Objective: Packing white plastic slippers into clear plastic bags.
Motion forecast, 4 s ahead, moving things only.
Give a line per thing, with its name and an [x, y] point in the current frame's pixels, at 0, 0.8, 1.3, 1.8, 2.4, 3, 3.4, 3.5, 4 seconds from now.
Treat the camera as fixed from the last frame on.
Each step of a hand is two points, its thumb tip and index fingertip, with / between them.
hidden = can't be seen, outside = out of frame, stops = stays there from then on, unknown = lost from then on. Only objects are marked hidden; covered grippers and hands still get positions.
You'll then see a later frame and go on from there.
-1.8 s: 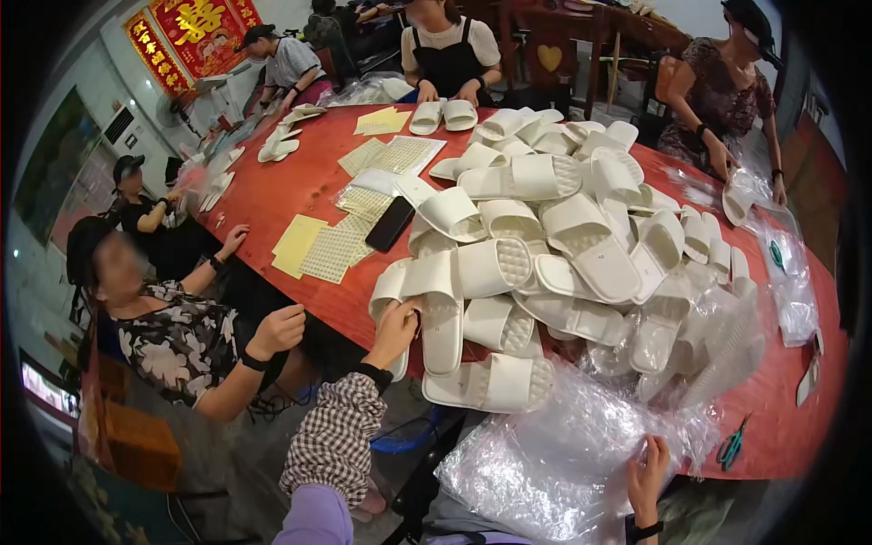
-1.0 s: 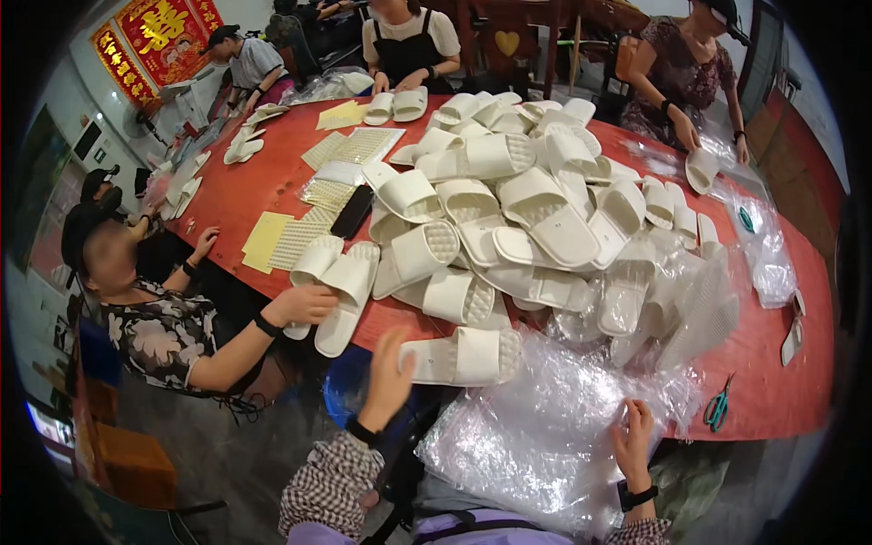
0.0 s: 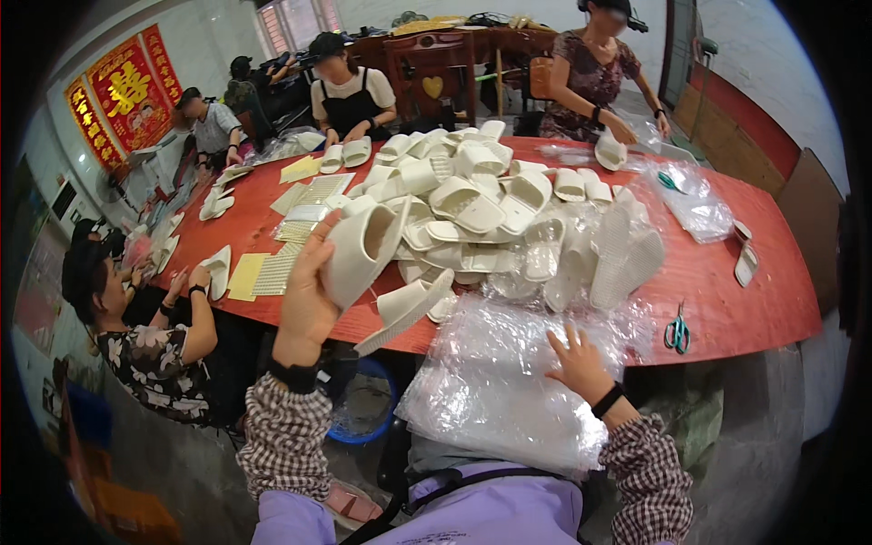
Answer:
pair of white slippers: [381, 272] [536, 388] [537, 404] [525, 397] [509, 391] [518, 386] stops
left hand: [329, 244]/[340, 215] [565, 429]/[562, 384] [490, 398]/[490, 375] [478, 374]/[475, 368] [463, 379]/[464, 364] [520, 408]/[536, 375] [525, 379]/[541, 356] [527, 376]/[542, 351] [512, 422]/[528, 394]
right hand: [542, 379]/[546, 333] [596, 339]/[586, 336] [594, 368]/[592, 355] [577, 357]/[563, 342] [642, 358]/[640, 348] [666, 340]/[661, 342] [723, 333]/[722, 332] [758, 335]/[756, 330] [677, 404]/[667, 403]

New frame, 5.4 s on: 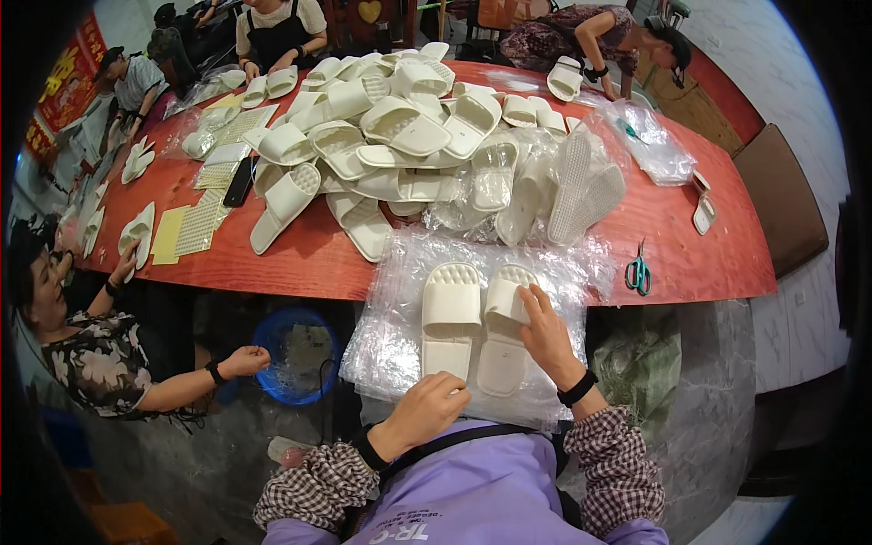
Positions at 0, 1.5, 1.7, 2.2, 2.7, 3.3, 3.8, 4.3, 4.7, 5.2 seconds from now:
left hand: [461, 405]/[464, 399] [434, 362]/[431, 360] [428, 359]/[424, 357] [427, 362]/[424, 359] [431, 363]/[428, 359] [441, 354]/[438, 347] [450, 349]/[448, 342] [448, 345]/[448, 337] [453, 357]/[454, 338] [484, 289]/[486, 274]
right hand: [530, 327]/[526, 291] [495, 376]/[503, 336] [507, 386]/[505, 356] [487, 376]/[475, 382] [492, 340]/[485, 339] [543, 292]/[542, 290] [510, 268]/[510, 268] [447, 274]/[445, 270] [473, 276]/[476, 273] [490, 284]/[497, 283]

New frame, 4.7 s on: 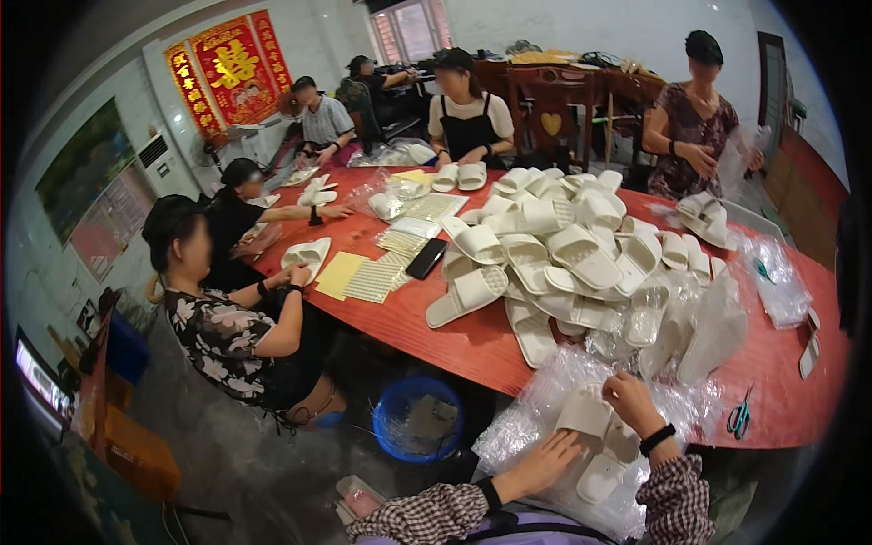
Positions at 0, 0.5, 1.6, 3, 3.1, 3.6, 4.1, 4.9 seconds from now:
left hand: [566, 460]/[573, 445] [613, 410]/[619, 397] [615, 403]/[619, 408] [611, 402]/[613, 402] unknown
right hand: [607, 396]/[610, 395] [619, 407]/[625, 406] [619, 402]/[616, 395] [626, 402]/[624, 401] [624, 404]/[623, 402] [620, 406]/[622, 405] [644, 402]/[641, 397] [650, 410]/[647, 402]

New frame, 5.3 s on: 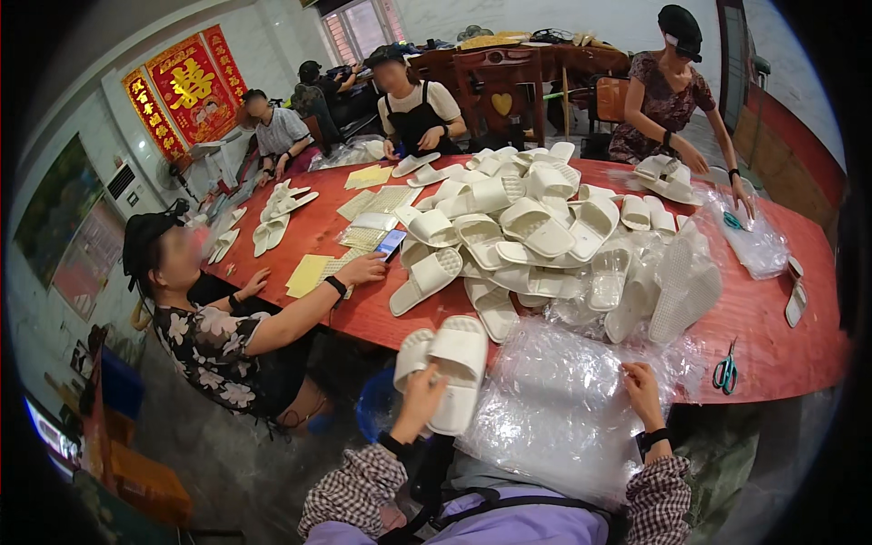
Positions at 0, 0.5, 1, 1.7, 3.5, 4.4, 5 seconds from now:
pair of white slippers: [443, 371] [369, 340] [363, 338] [278, 271] stops
stack of clear plastic bags: [552, 409] [552, 409] [552, 409] [560, 411] [342, 286] [309, 267] [301, 263]
left hand: [448, 381]/[439, 369] [376, 341]/[370, 328] [397, 355]/[392, 339] [520, 403]/[516, 406] [344, 332]/[340, 329] [299, 315]/[298, 313] [272, 300]/[268, 293]
right hand: [629, 380]/[626, 368] [633, 377]/[633, 363] [582, 382]/[592, 347] [579, 382]/[585, 350] [613, 363]/[606, 358] [662, 205]/[623, 223] [677, 234]/[628, 228]

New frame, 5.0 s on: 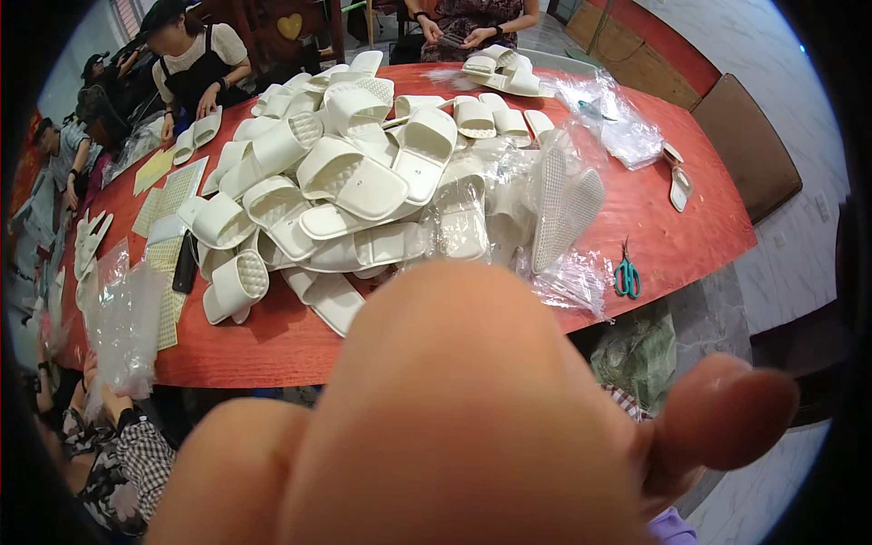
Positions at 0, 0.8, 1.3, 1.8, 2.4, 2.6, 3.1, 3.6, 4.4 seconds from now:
stack of clear plastic bags: [123, 324] [51, 261] stops
pair of white slippers: [484, 218] [484, 218] [484, 218] [509, 228] [503, 232] [511, 247] [464, 331] [463, 352] [468, 356]
clear plastic bag: [484, 232] [484, 232] [484, 232] [512, 251] [503, 252] [516, 260] [466, 328] [456, 351] [453, 351]
left hand: [125, 375]/[118, 369] [206, 341]/[214, 329] [460, 331]/[459, 324] [483, 274]/[491, 273] [468, 274]/[487, 273] [434, 273]/[461, 277] [373, 345]/[399, 342] [440, 415]/[434, 409] [440, 394]/[425, 374]
right hand: [704, 291]/[618, 309] [706, 263]/[682, 251] [546, 313]/[540, 298] [548, 297]/[543, 277] [562, 242]/[557, 213] [581, 235]/[575, 210] [523, 271]/[523, 243] [498, 334]/[500, 290] unknown

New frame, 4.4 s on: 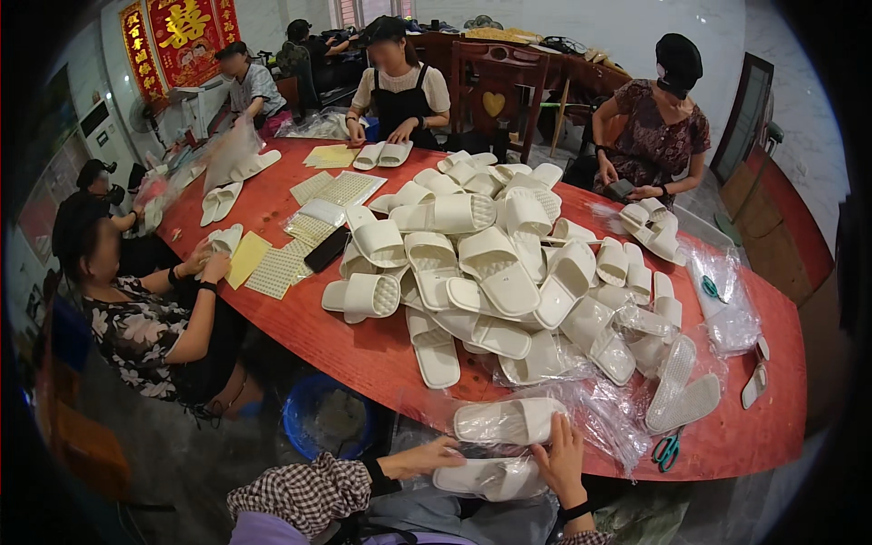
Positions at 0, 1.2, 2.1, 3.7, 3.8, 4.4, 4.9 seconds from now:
pair of white slippers: [501, 450] [441, 449] [444, 435] [488, 439] stops
clear plastic bag: [493, 439] [496, 444] [520, 435] [474, 468] [474, 468] [479, 472] [488, 473]
left hand: [461, 466]/[458, 446] [399, 448]/[406, 435] [330, 437]/[348, 415] [434, 497]/[447, 471] [425, 505]/[438, 486] [390, 499]/[394, 494] [468, 477]/[484, 455]

